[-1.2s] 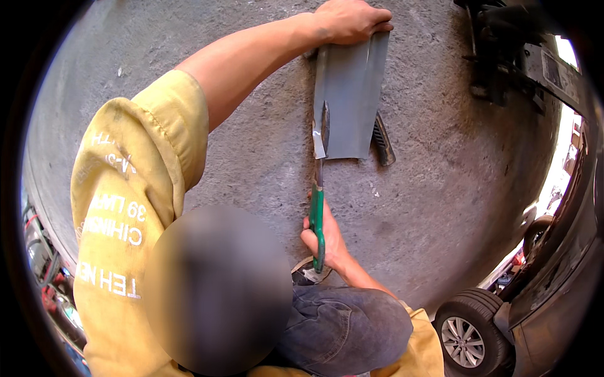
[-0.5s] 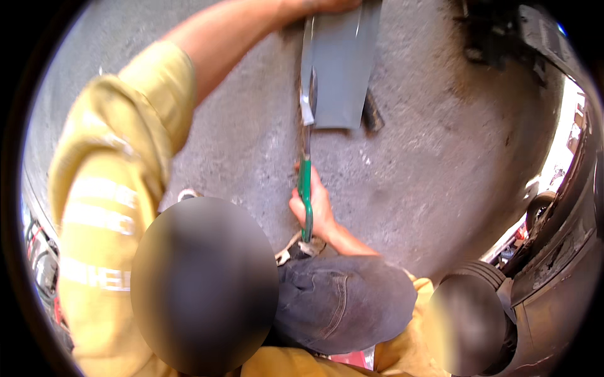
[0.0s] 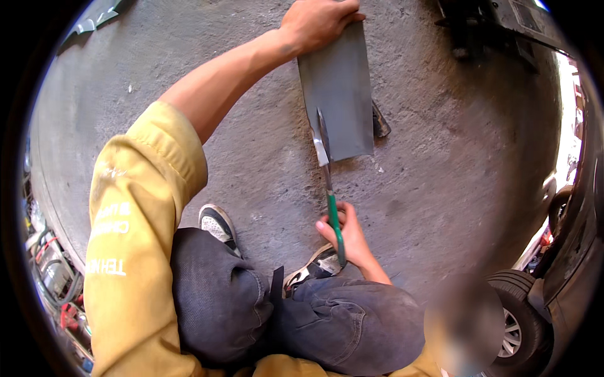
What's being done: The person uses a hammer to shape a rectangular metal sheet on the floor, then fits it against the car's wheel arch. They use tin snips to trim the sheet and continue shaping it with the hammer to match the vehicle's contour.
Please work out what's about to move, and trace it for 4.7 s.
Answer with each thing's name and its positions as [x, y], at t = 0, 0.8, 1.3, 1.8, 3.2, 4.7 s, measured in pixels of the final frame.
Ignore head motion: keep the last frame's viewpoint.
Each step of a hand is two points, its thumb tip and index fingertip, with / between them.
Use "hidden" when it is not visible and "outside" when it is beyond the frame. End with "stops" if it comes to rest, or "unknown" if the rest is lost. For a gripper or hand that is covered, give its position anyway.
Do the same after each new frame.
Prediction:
rectangular gray metal sheet: [337, 91] [338, 110] [352, 113] [307, 109] [268, 110] [257, 80]
green-handled tin snips: [330, 191] [335, 200] [335, 202] [325, 203] [322, 189] [314, 186]
left hand: [361, 16]/[342, 15] [358, 34]/[340, 32] [383, 44]/[363, 38] [307, 48]/[295, 38] [252, 121]/[246, 124] [256, 102]/[268, 102]
right hand: [316, 224]/[334, 204] [329, 238]/[331, 231] [326, 243]/[327, 233] [335, 250]/[345, 211] [326, 241]/[331, 201] [315, 254]/[312, 203]

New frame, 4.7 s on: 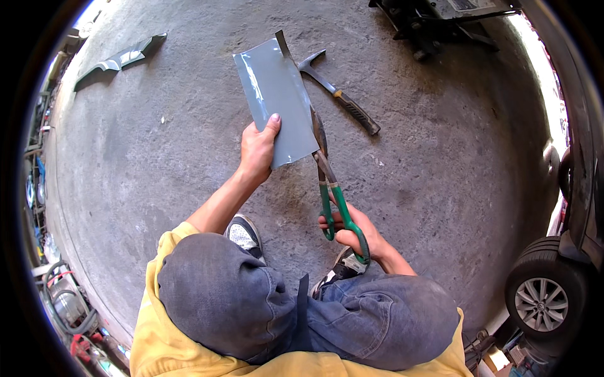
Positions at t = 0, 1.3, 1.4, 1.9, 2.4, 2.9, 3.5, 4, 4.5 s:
rectangular gray metal sheet: [277, 100] [284, 102] [284, 101] [275, 98] [278, 67] [251, 89] [256, 95] stops
green-handled tin snips: [329, 183] [326, 188] [327, 189] [320, 183] [319, 157] [338, 189] [330, 191] stops
hammer with black and yellow grip: [337, 93] [337, 93] [337, 93] [337, 93] [337, 93] [337, 93] [343, 94] [312, 138] [310, 142]
left hand: [277, 114]/[285, 117] [283, 116]/[288, 118] [282, 116]/[288, 118] [276, 117]/[280, 118] [271, 83]/[274, 86] [247, 103]/[250, 104] [259, 111]/[253, 111] [258, 112]/[253, 112] [255, 111]/[248, 112]
right hand: [339, 235]/[330, 195] [317, 223]/[321, 200] [317, 222]/[321, 201] [324, 228]/[311, 209] [321, 205]/[320, 172] [357, 220]/[362, 192] [354, 116]/[362, 104] [313, 153]/[325, 157] [313, 153]/[326, 156]

